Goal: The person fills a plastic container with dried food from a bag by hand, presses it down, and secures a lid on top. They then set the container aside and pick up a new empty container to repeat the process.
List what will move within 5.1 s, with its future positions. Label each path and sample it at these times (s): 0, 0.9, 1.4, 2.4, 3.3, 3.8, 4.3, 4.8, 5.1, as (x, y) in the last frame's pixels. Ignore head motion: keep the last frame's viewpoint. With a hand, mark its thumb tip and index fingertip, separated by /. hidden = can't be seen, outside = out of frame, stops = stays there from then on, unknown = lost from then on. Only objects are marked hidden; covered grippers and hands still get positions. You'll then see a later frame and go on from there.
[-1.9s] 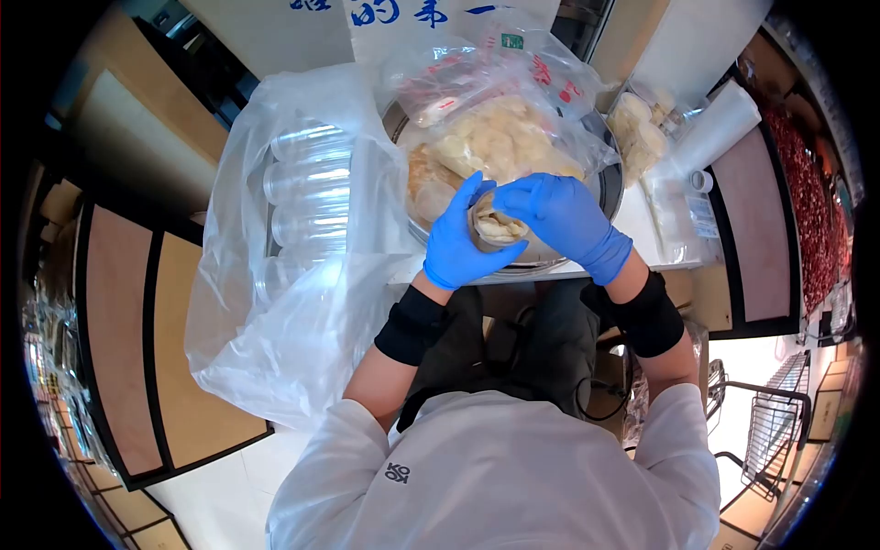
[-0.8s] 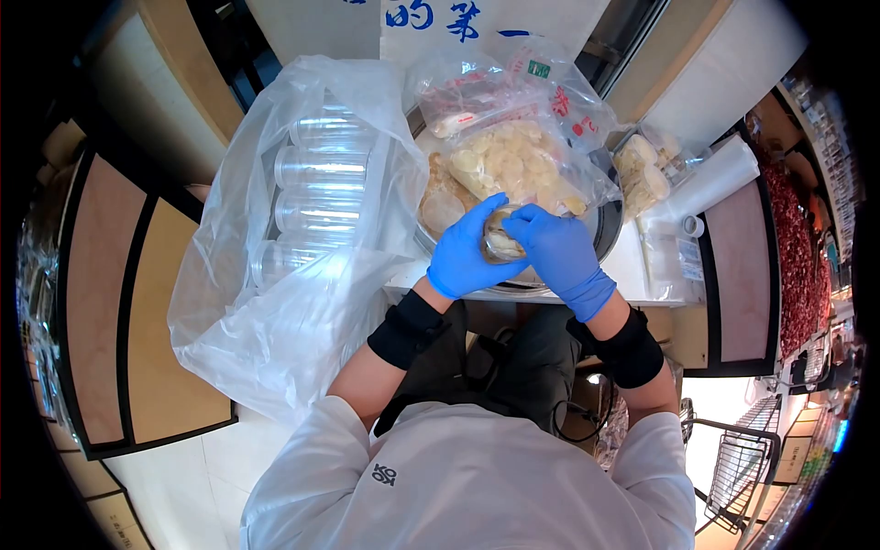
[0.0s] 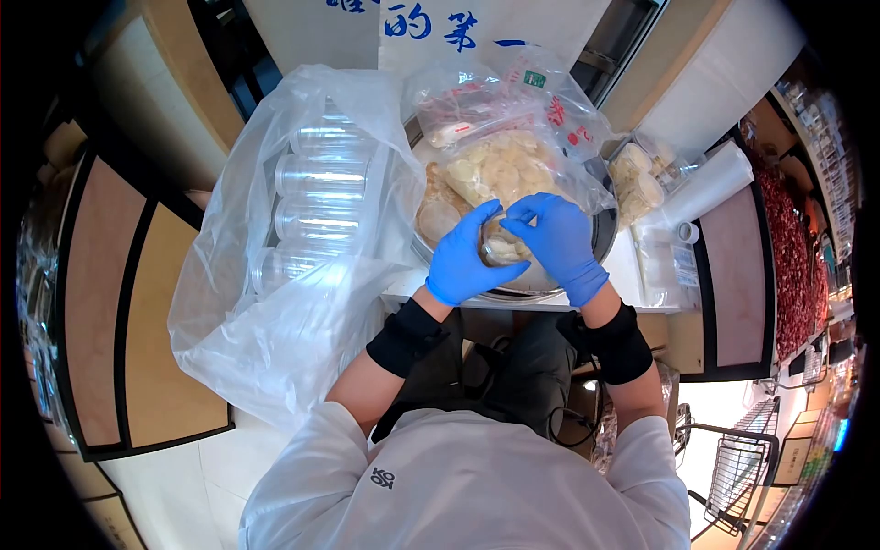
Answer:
clear plastic jar: (503, 241) (500, 229) (502, 235) (511, 245) (515, 254) (512, 251) (513, 241) (510, 250) (513, 260)
pale dried food slice: hidden hidden hidden (553, 206) (531, 238) (513, 239) hidden hidden hidden
left hand: (524, 260)/(491, 196) (520, 243)/(485, 195) (520, 252)/(500, 217) (526, 259)/(498, 217) (530, 274)/(518, 216) (527, 268)/(523, 206) (519, 262)/(515, 224) (510, 268)/(498, 233) (510, 280)/(505, 242)
right hand: (510, 223)/(516, 214) (573, 202)/(570, 205) (536, 231)/(542, 220) (561, 213)/(561, 201) (538, 246)/(539, 235) (527, 249)/(520, 235) (563, 227)/(557, 212) (513, 282)/(520, 250) (515, 290)/(520, 264)

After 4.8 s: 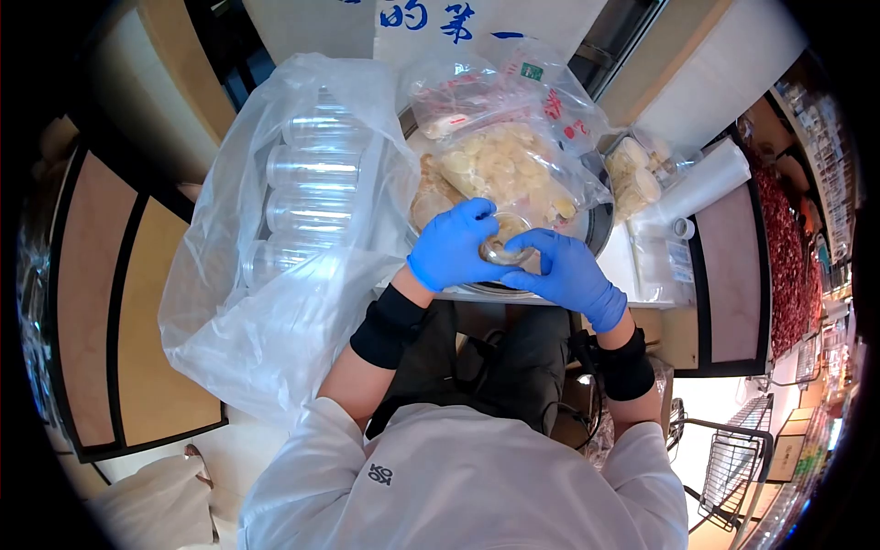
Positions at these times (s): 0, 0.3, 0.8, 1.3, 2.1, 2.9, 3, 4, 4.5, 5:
clear plastic jar: (506, 243) (510, 253) (515, 254) (516, 254) (484, 230) (506, 238) stops
pale dried food slice: hidden hidden hidden hidden hidden (560, 214) (541, 222) (512, 225) (511, 222) hidden
left hand: (506, 261)/(494, 226) (506, 274)/(501, 235) (514, 279)/(512, 242) (520, 275)/(507, 235) (501, 254)/(471, 234) (516, 264)/(496, 231) (515, 260)/(498, 227) (528, 264)/(498, 198) (533, 264)/(514, 210) (530, 258)/(500, 207)
right hand: (510, 276)/(516, 244) (511, 284)/(517, 257) (516, 302)/(519, 244) (508, 302)/(516, 240) (526, 215)/(529, 210) (564, 220)/(567, 214) (550, 223)/(554, 218) (521, 226)/(521, 218) (524, 236)/(515, 223) (522, 221)/(514, 218)

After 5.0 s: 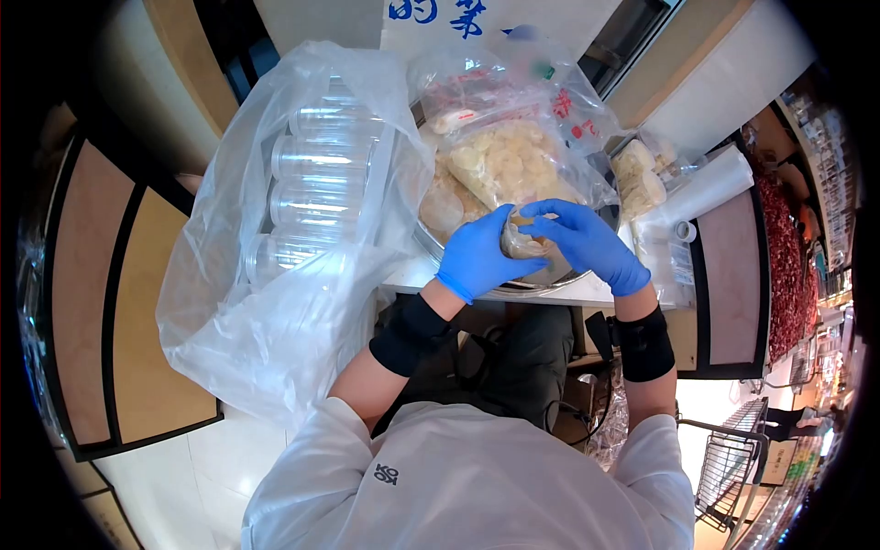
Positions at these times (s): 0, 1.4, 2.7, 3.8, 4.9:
clear plastic jar: (524, 235) (479, 196) (506, 221) (520, 234) (521, 238)
pale dried food slice: hidden hidden (562, 216) (540, 221) (528, 234)
left hand: (541, 258)/(512, 206) (505, 216)/(463, 174) (517, 244)/(498, 214) (530, 257)/(518, 217) (529, 257)/(526, 229)
right hand: (536, 221)/(527, 217) (544, 195)/(538, 193) (571, 219)/(570, 214) (552, 225)/(545, 210) (542, 240)/(536, 235)

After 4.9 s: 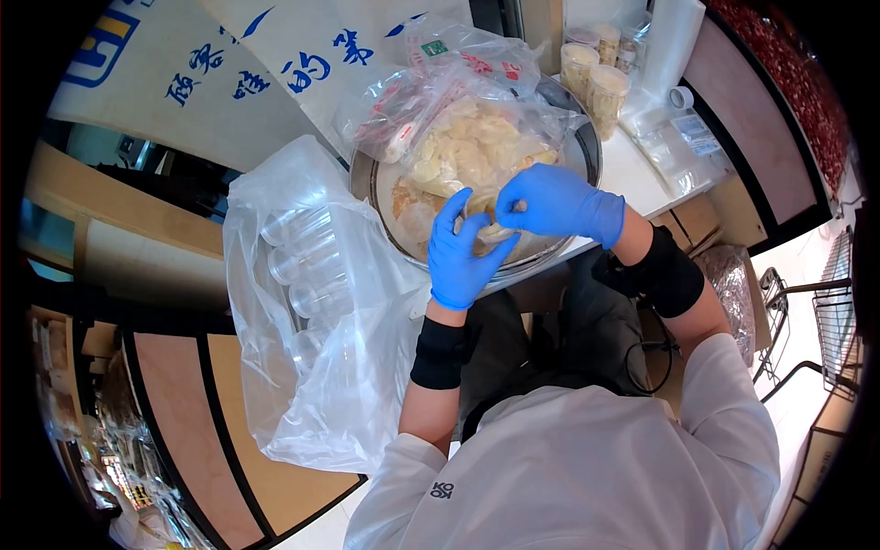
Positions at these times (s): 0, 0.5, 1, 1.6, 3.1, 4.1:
clear plastic jar: (490, 224) (492, 227) (441, 211) (470, 217) (479, 228) (475, 225)
left hand: (510, 235)/(487, 214) (510, 239)/(493, 219) (471, 219)/(442, 208) (491, 229)/(462, 209) (501, 233)/(465, 208) (498, 238)/(474, 220)
right hand: (506, 216)/(503, 212) (509, 219)/(501, 212) (527, 184)/(522, 177) (525, 173)/(520, 167) (477, 210)/(478, 205) (523, 159)/(528, 165)

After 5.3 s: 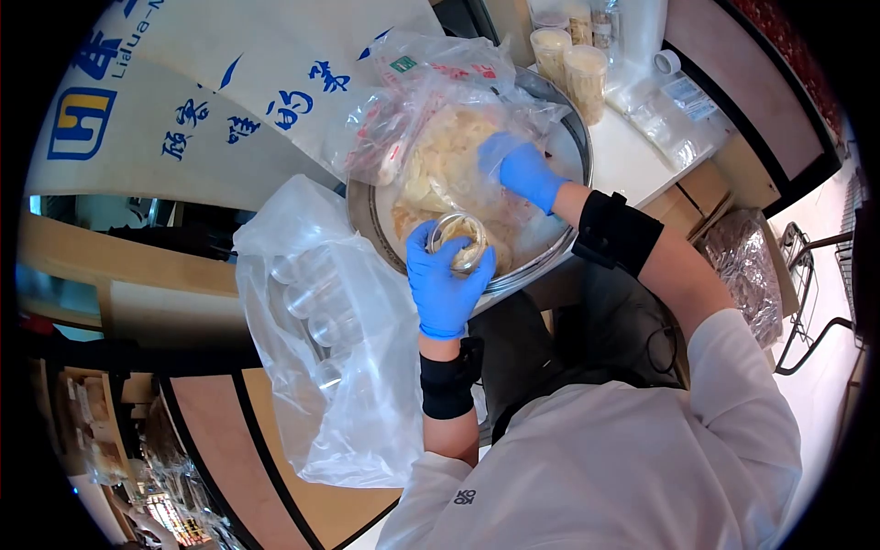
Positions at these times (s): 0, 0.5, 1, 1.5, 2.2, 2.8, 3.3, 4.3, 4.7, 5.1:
pale dried food slice: hidden hidden hidden hidden hidden (466, 177) (452, 217) (455, 235) hidden hidden
right hand: (480, 172)/(472, 158) (491, 200)/(470, 187) (497, 210)/(465, 199) (486, 216)/(463, 203) (486, 168)/(481, 170) (479, 178)/(473, 172) (464, 214)/(458, 205) (468, 229)/(461, 221) (515, 164)/(514, 157) (486, 188)/(461, 168)

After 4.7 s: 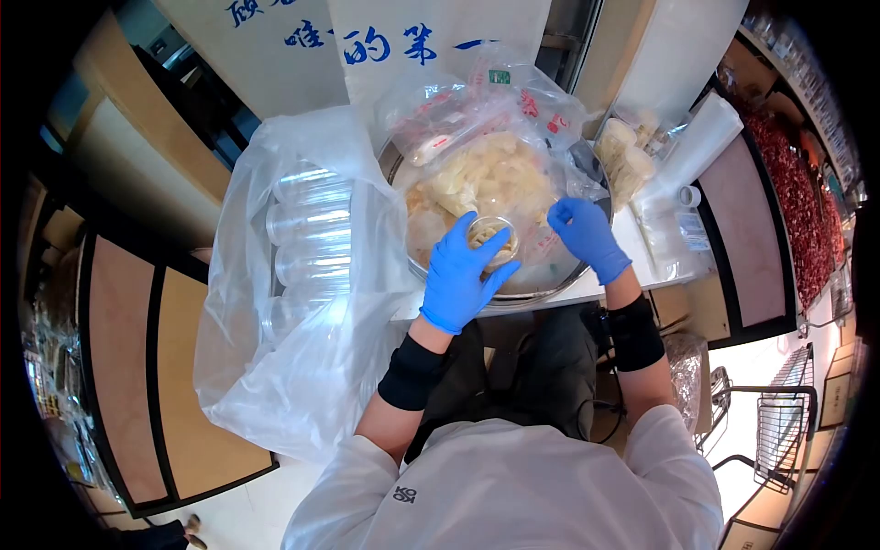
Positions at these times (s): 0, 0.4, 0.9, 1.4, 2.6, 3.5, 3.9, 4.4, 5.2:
pale dried food slice: hidden hidden hidden hidden hidden (523, 212) (588, 193) (503, 216) (501, 225)
left hand: (513, 263)/(505, 227) (512, 263)/(502, 240) (514, 263)/(503, 244) (514, 259)/(492, 244) (514, 264)/(496, 245) (513, 261)/(497, 244) (517, 258)/(490, 233) (518, 256)/(470, 200) (516, 253)/(487, 215)
right hand: (552, 211)/(552, 205) (507, 217)/(496, 189) (500, 214)/(498, 208) (549, 189)/(544, 175) (507, 222)/(496, 206) (519, 227)/(512, 215) (582, 206)/(585, 193) (501, 223)/(501, 209) (515, 229)/(513, 217)

